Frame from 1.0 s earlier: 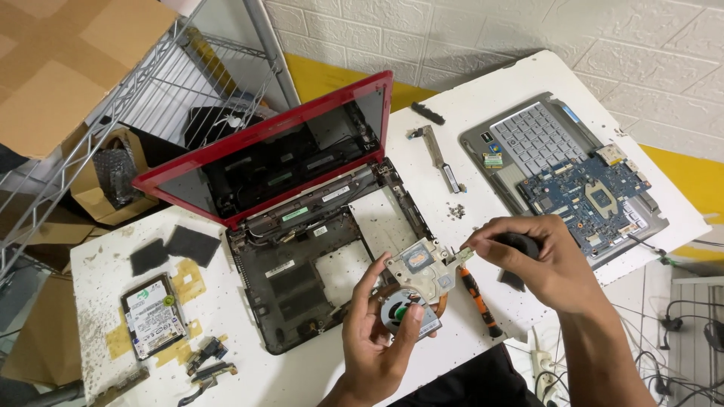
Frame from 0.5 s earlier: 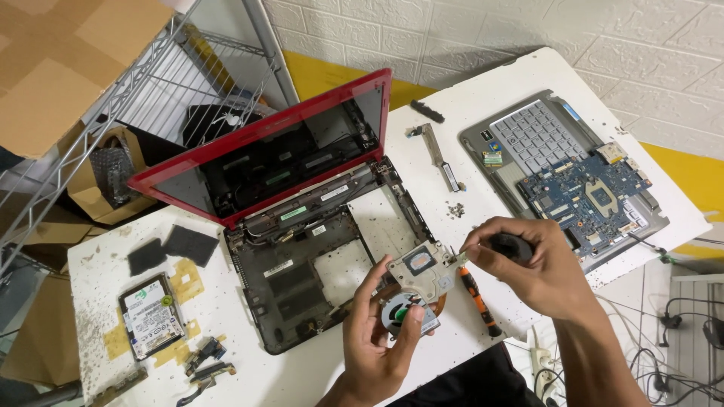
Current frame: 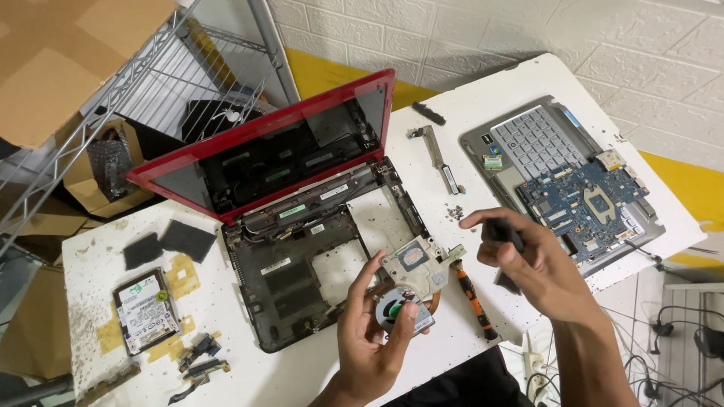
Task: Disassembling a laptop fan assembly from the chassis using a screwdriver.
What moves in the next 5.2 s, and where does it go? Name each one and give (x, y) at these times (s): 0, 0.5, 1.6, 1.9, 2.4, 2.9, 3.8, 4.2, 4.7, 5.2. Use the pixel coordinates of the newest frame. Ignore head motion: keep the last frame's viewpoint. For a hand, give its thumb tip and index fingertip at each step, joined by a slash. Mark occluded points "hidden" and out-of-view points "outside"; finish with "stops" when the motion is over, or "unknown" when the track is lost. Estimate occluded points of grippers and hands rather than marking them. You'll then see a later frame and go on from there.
laptop fan and heatsink assembly: (412, 285) (406, 284) (405, 283) (402, 281) (398, 283) (395, 286) (394, 281) (392, 280) (390, 276) (400, 282)
black foam piece: (503, 234) (499, 261) (463, 273) (466, 274) (445, 265) (444, 260) (443, 257) (440, 257) (445, 257) (424, 278)
left hand: (410, 311)/(380, 254) (409, 307)/(379, 256) (408, 305)/(378, 255) (408, 302)/(377, 253) (402, 304)/(374, 251) (400, 306)/(375, 253) (398, 303)/(375, 251) (395, 303)/(373, 249) (393, 298)/(368, 244) (405, 304)/(377, 249)
right hand: (507, 253)/(464, 235) (510, 276)/(504, 250) (453, 267)/(453, 258) (454, 266)/(455, 259) (445, 262)/(438, 252) (453, 256)/(441, 246) (453, 255)/(437, 244) (446, 252)/(436, 243) (432, 261)/(441, 245) (430, 275)/(421, 269)

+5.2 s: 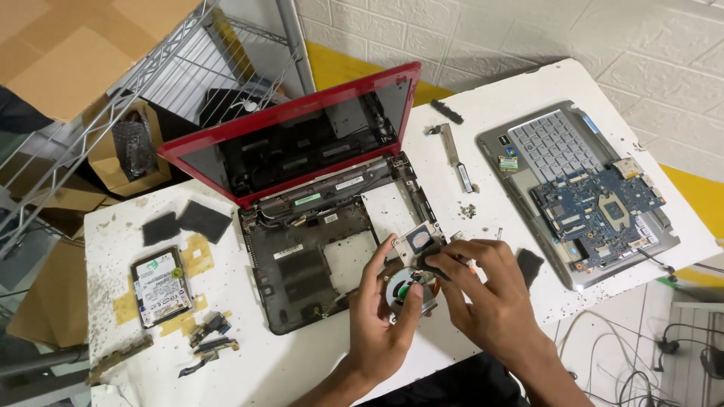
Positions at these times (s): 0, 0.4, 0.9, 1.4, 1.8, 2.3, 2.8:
black foam piece: (438, 267) (440, 261) (441, 278) (438, 281) (437, 287) (437, 286) (432, 296)
left hand: (419, 289)/(394, 236) (417, 290)/(394, 236) (428, 299)/(405, 250) (423, 298)/(401, 254) (421, 300)/(397, 261) (414, 291)/(388, 245) (409, 290)/(378, 244)
right hand: (444, 265)/(436, 258) (434, 264)/(433, 252) (431, 285)/(430, 268) (435, 284)/(429, 270) (439, 286)/(429, 274) (434, 288)/(433, 269) (431, 301)/(432, 281)

